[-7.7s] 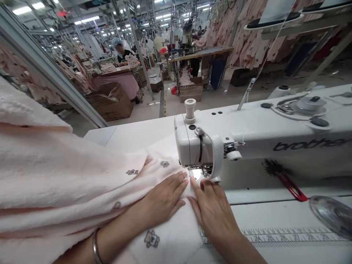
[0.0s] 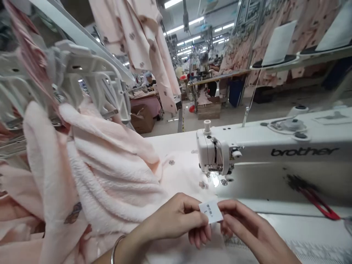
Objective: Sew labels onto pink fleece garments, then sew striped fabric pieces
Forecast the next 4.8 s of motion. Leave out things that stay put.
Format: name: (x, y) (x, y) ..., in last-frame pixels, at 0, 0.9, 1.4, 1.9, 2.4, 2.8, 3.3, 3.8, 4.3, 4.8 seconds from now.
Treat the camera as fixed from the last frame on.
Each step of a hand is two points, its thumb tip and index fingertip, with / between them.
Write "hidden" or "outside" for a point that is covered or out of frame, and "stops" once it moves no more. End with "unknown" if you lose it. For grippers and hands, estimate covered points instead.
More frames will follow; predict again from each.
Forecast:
pink fleece garment with bear print: (121, 180) (121, 180) (129, 181) (136, 184) (137, 183) (137, 183) (137, 184) (137, 183) (137, 180) (135, 177)
small white label: (211, 211) (203, 209) (211, 190) (213, 196) (213, 195) (213, 195) (213, 195) (214, 196) (213, 191) (210, 182)
left hand: (208, 221)/(209, 243) (201, 202)/(197, 207) (209, 188)/(208, 192) (211, 192)/(209, 196) (210, 192)/(208, 195) (210, 192)/(208, 195) (206, 192)/(208, 189) (209, 221)/(216, 201) (208, 217)/(215, 196) (205, 204)/(210, 186)
right hand: (224, 216)/(218, 222) (218, 216)/(215, 216) (222, 217)/(221, 225) (220, 212)/(218, 200) (219, 213)/(217, 200) (219, 214)/(217, 199) (221, 213)/(217, 199) (220, 212)/(217, 200) (217, 206)/(215, 194) (214, 196)/(212, 185)

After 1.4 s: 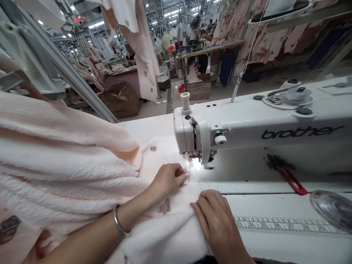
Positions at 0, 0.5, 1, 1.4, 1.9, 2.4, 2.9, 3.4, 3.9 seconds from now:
pink fleece garment with bear print: (93, 176) (105, 178) (107, 177) (107, 176) (106, 177) (106, 176) (107, 172) (105, 169) (108, 168)
small white label: (190, 176) (192, 181) (192, 181) (192, 181) (192, 181) (193, 182) (193, 177) (190, 167) (190, 167)
left hand: (189, 175)/(187, 179) (191, 178)/(188, 182) (190, 178)/(188, 180) (190, 178)/(187, 181) (185, 179)/(188, 175) (187, 207)/(195, 187) (185, 203)/(194, 182) (184, 190)/(190, 171) (184, 188)/(189, 171)
right hand: (199, 205)/(198, 212) (197, 199)/(197, 186) (197, 199)/(196, 185) (197, 200)/(196, 185) (198, 199)/(195, 185) (198, 198)/(196, 186) (196, 192)/(194, 179) (193, 182)/(192, 170) (193, 180)/(193, 170)

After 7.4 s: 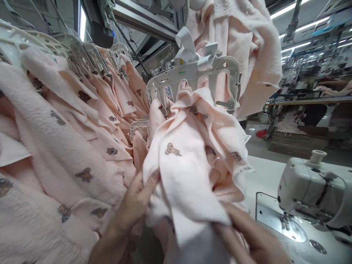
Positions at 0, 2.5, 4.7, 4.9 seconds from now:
pink fleece garment with bear print: (187, 172) (196, 176) hidden (202, 165)
small white label: hidden hidden (245, 125) (297, 213)
left hand: (161, 174)/(160, 171) (224, 191)/(226, 196) (248, 135)/(245, 137) (279, 206)/(280, 208)

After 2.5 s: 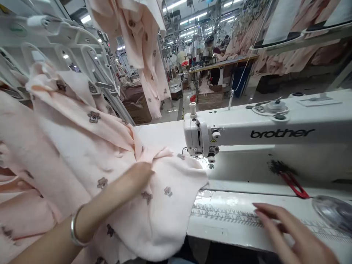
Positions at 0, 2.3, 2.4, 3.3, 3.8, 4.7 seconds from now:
pink fleece garment with bear print: (115, 176) hidden (115, 162) (115, 162) (122, 162) (134, 166)
small white label: hidden (137, 102) (184, 168) (186, 193) (193, 175) (199, 178)
left hand: (149, 173)/(153, 175) (145, 112)/(141, 115) (175, 169)/(175, 170) (186, 191)/(183, 193) (190, 172)/(188, 175) (198, 174)/(194, 178)

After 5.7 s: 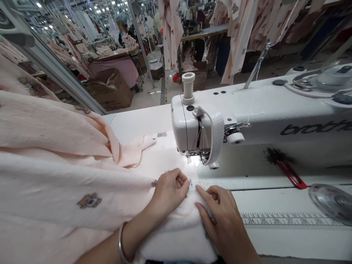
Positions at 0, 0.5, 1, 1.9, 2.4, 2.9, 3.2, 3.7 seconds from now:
pink fleece garment with bear print: (96, 187) (97, 186) (92, 184) (96, 181) (97, 172) (98, 171) (98, 172) (96, 173)
small white label: (193, 185) (192, 184) (192, 184) (192, 182) (188, 165) stops
left hand: (189, 180)/(187, 185) (189, 181)/(188, 185) (184, 197)/(190, 184) (182, 203)/(191, 186) (178, 185)/(187, 171) (177, 186)/(187, 171) (177, 185)/(187, 170) (177, 183)/(186, 169)
right hand: (200, 204)/(197, 187) (201, 205)/(196, 187) (201, 204)/(197, 187) (196, 201)/(195, 181) (193, 178)/(192, 168) (212, 178)/(193, 164) (211, 185)/(191, 168) (212, 185)/(190, 167)

